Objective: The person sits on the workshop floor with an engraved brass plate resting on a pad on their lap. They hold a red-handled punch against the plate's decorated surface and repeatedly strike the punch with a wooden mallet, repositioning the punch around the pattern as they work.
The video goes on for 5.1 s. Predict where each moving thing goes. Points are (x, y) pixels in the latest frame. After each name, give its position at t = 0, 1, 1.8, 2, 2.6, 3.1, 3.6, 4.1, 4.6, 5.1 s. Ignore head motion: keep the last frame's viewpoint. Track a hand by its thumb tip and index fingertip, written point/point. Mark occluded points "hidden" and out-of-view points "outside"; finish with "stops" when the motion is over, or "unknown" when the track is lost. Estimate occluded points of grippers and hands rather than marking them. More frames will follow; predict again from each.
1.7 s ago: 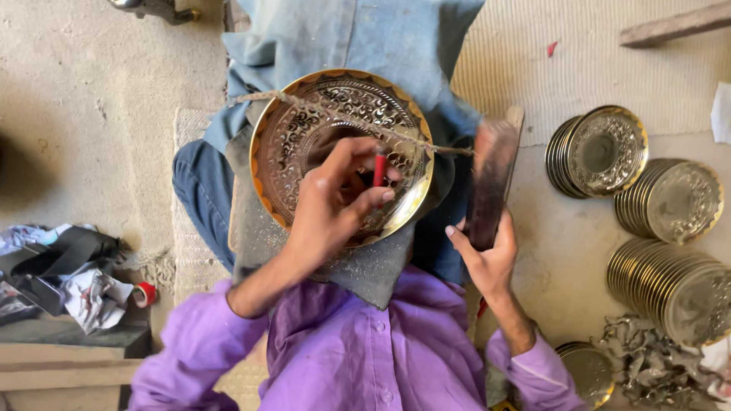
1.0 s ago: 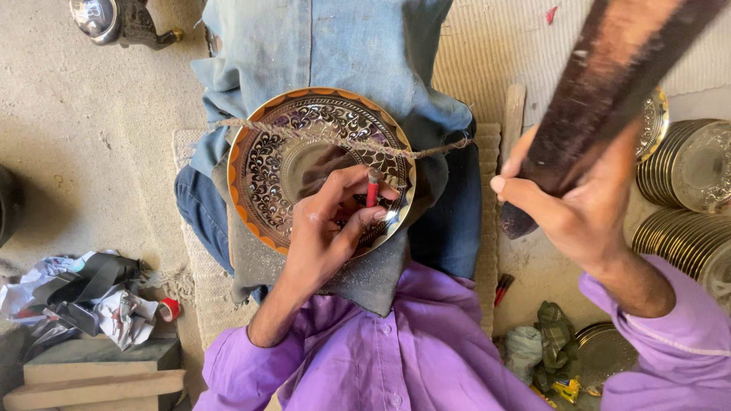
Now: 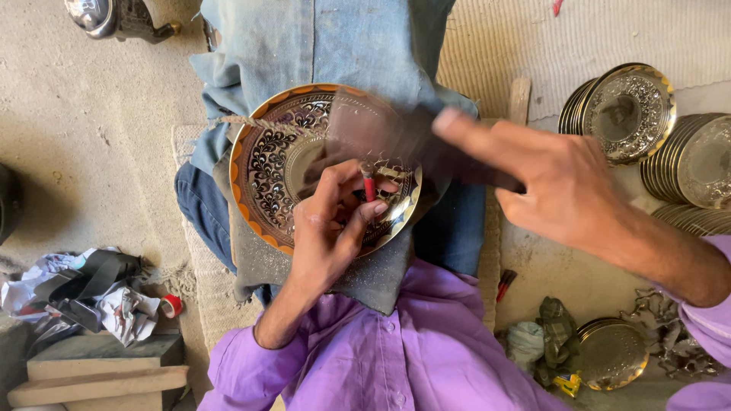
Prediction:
red-handled metal punch: (369, 187) (371, 190) (346, 194) (348, 198) (345, 201) (344, 195) (346, 197) (349, 192) (336, 182) (420, 193)
dark wooden mallet: (440, 148) (445, 162) (430, 86) (437, 155) (444, 152) (407, 124) (416, 155) (411, 136) (534, 172) (564, 241)
left hand: (378, 204)/(367, 169) (378, 202)/(369, 168) (362, 205)/(338, 180) (361, 203)/(337, 178) (357, 205)/(333, 179) (359, 205)/(338, 181) (360, 204)/(338, 179) (361, 205)/(339, 182) (345, 201)/(337, 160) (410, 214)/(444, 180)
right hand: (503, 182)/(445, 116) (504, 178)/(445, 115) (476, 148)/(463, 44) (492, 168)/(404, 119) (488, 169)/(390, 106) (484, 171)/(399, 89) (498, 156)/(401, 128) (500, 158)/(399, 124) (470, 207)/(508, 175) (496, 263)/(539, 245)

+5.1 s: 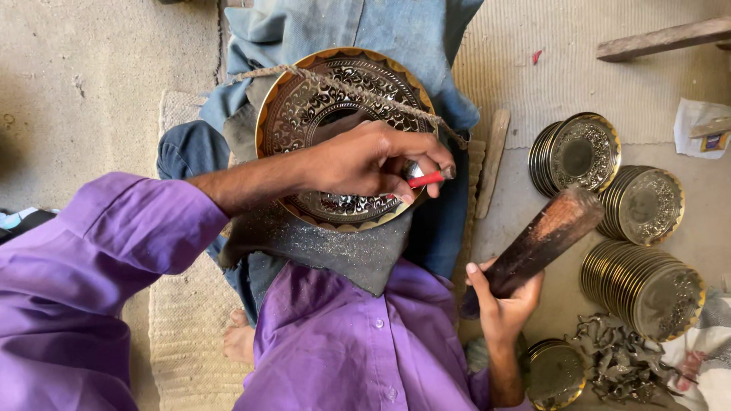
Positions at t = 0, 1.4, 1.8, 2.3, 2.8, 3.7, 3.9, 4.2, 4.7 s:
red-handled metal punch: (426, 179) (426, 188) (425, 189) (423, 190) (422, 190) (417, 171) (414, 194) (411, 201) (411, 202)
dark wooden mallet: (535, 249) (529, 210) (526, 208) (531, 210) (526, 206) (521, 248) (498, 226) (535, 270) (476, 235)
left hand: (414, 198)/(451, 169) (411, 204)/(456, 184) (407, 202)/(454, 182) (403, 200)/(451, 185) (407, 202)/(451, 186) (406, 188)/(448, 161) (396, 212)/(441, 195) (392, 217)/(441, 205) (392, 216)/(439, 204)
right hand: (473, 266)/(512, 252) (506, 241)/(546, 200) (506, 240)/(552, 198) (507, 236)/(551, 197) (513, 235)/(549, 189) (462, 242)/(502, 231) (450, 249)/(485, 241) (477, 262)/(534, 260) (468, 253)/(498, 236)

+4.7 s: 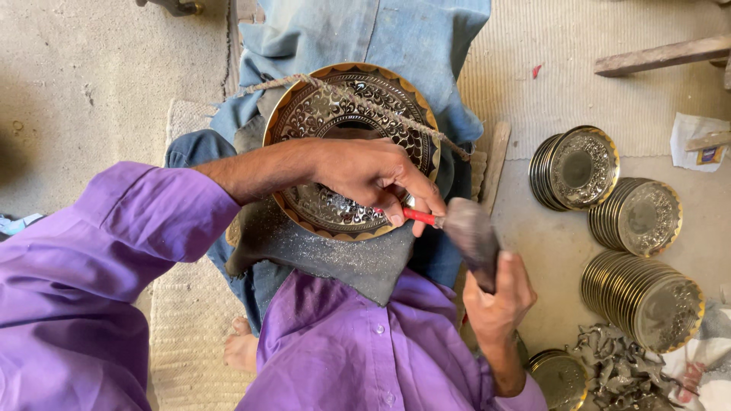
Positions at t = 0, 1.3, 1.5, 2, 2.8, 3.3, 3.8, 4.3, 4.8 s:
red-handled metal punch: (418, 216) (415, 216) (420, 210) (402, 158) (353, 175) stops
dark wooden mallet: (480, 248) (476, 243) (554, 259) (504, 246) (467, 138) (416, 113) (410, 95) (446, 148) (418, 115)
left hand: (399, 229)/(446, 218) (398, 227)/(445, 221) (402, 226)/(446, 212) (396, 176)/(413, 141) (366, 188)/(350, 159) (361, 192)/(344, 168) stops
right hand: (471, 265)/(501, 250) (487, 261)/(510, 244) (498, 259)/(548, 252) (459, 253)/(497, 239) (476, 180)/(518, 116) (480, 160)/(427, 89) (459, 148)/(437, 58) (480, 161)/(407, 110) (474, 166)/(419, 94)

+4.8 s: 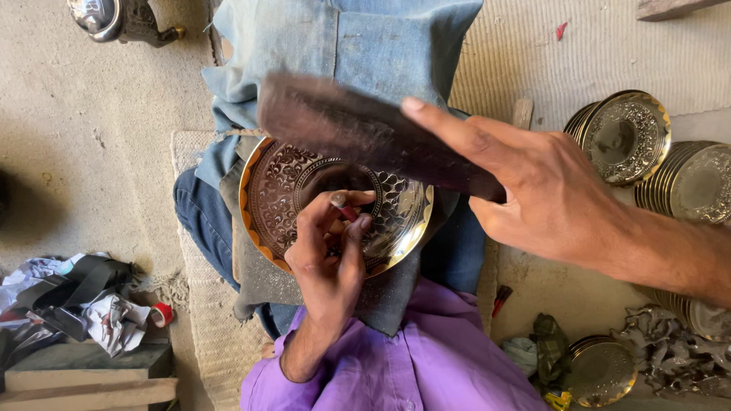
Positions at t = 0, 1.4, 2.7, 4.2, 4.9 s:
red-handled metal punch: (347, 210) (377, 193) (387, 194) stops
dark wooden mallet: (405, 143) (511, 174) (469, 177) (505, 130) (474, 145)
left hand: (360, 219)/(341, 203) (384, 206)/(374, 169) (391, 211)/(391, 178) (392, 210)/(389, 177) (387, 204)/(386, 170)
right hand: (480, 188)/(400, 126) (472, 222)/(498, 198) (513, 201)/(501, 131) (521, 194)/(515, 120) (512, 194)/(499, 112)

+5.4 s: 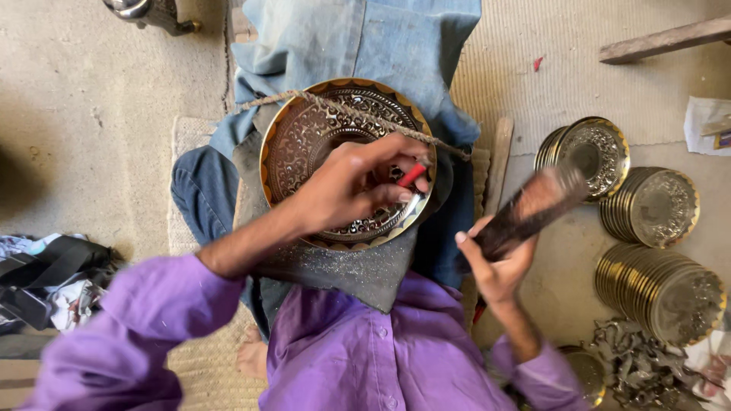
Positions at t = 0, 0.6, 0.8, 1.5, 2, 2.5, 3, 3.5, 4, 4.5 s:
red-handled metal punch: (412, 174) (429, 227) (428, 229) (426, 229) (423, 229) (426, 228) (426, 227) (430, 220) (435, 200) (372, 169)
dark wooden mallet: (522, 215) (547, 290) (602, 344) (532, 271) (491, 257) (551, 267) (506, 257) (588, 277) (502, 233) (503, 182)
left hand: (408, 195)/(425, 154) (414, 240)/(459, 229) (411, 243)/(456, 235) (411, 242)/(456, 234) (410, 239)/(455, 234) (410, 239)/(454, 237) (405, 231)/(456, 235) (414, 230)/(456, 221) (417, 210)/(458, 194) (390, 188)/(368, 149)
right hand: (464, 236)/(505, 213) (494, 295)/(549, 286) (513, 304)/(584, 312) (496, 286)/(537, 265) (506, 280)/(540, 260) (508, 282)/(541, 257) (517, 279)/(541, 255) (521, 271)/(579, 258) (485, 266)/(520, 233) (462, 228)/(487, 206)

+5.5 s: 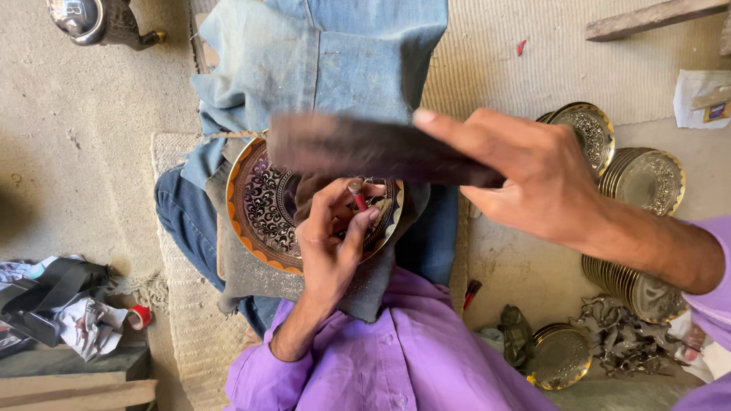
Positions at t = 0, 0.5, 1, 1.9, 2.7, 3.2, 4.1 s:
red-handled metal punch: (360, 199) (359, 200) (362, 201) (362, 203) (351, 199) (372, 211) (375, 211)
dark wooden mallet: (405, 154) (425, 165) (423, 152) (434, 169) (427, 165) (490, 151) (448, 185)
left hand: (369, 209)/(354, 188) (369, 209)/(354, 187) (369, 212)/(357, 186) (370, 213)/(360, 188) (366, 211)/(352, 182) (374, 226)/(373, 193) (375, 227)/(376, 193)
right hand: (461, 178)/(415, 121) (487, 193)/(404, 129) (484, 193)/(424, 119) (495, 187)/(419, 133) (499, 202)/(434, 136) (489, 208)/(506, 142) (490, 219)/(468, 148)

